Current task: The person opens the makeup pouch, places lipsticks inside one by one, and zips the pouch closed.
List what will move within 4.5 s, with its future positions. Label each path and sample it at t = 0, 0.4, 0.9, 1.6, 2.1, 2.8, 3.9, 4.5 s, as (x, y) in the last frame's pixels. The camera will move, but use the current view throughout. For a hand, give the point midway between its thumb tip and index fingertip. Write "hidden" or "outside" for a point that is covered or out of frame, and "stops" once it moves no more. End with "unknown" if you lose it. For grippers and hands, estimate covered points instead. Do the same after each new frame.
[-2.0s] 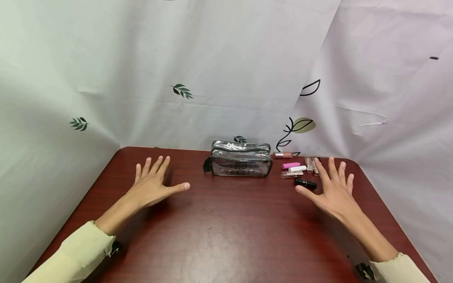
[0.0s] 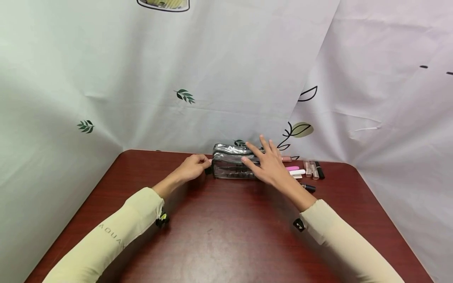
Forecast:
left hand: (207, 166) (207, 167) (208, 166) (208, 158) (210, 151) (220, 154) (243, 159) (241, 159)

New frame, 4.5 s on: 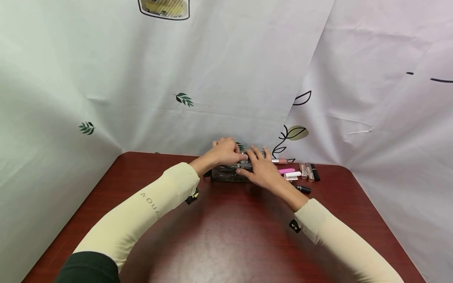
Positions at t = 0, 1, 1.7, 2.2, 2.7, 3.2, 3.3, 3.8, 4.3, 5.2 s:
left hand: (238, 160) (227, 155) stops
right hand: (239, 160) (238, 159) (236, 164) (233, 162) (235, 161) (246, 158) (249, 157) (267, 156) (268, 160) (269, 170)

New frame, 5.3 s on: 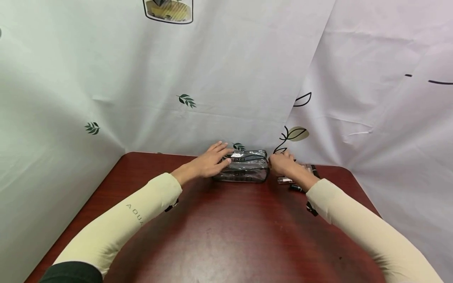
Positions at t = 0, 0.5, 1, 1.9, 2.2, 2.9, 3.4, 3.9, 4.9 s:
black lipstick: (297, 188) (297, 188) (297, 188) (299, 188) (300, 188) (296, 165) (280, 149) (257, 149) (239, 158)
right hand: (270, 170) (272, 171) (293, 182) (305, 194) (305, 194) (300, 170) (285, 153) (261, 151) (241, 159)

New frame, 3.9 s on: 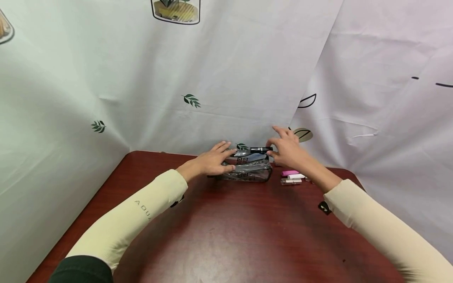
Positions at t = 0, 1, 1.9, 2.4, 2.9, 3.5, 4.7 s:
black lipstick: (261, 149) (243, 158) hidden hidden hidden hidden hidden
right hand: (265, 152) (245, 160) (250, 158) (264, 155) (283, 159) (290, 168) (297, 185)

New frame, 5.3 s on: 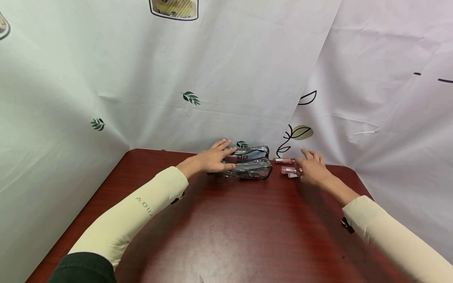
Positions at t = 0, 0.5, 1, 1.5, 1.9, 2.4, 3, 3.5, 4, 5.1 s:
clear pale pink lip gloss tube: (291, 170) (290, 158) (283, 149) (265, 147) (249, 148) (243, 153) hidden hidden hidden hidden
right hand: (297, 174) (296, 161) (289, 155) (270, 150) (255, 152) (248, 155) (255, 153) (266, 150) (275, 153) (294, 170)

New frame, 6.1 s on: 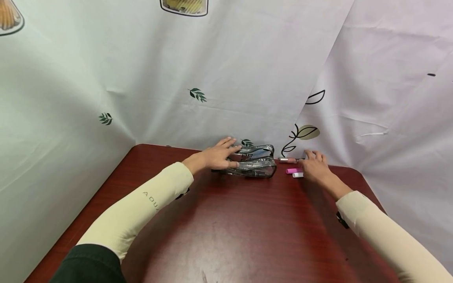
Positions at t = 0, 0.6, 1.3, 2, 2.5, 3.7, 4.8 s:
bright pink lip balm: (293, 171) (292, 171) (292, 170) (287, 167) (287, 163) (285, 146) (271, 147)
right hand: (300, 168) (299, 168) (296, 167) (293, 166) (292, 164) (292, 147) (279, 147)

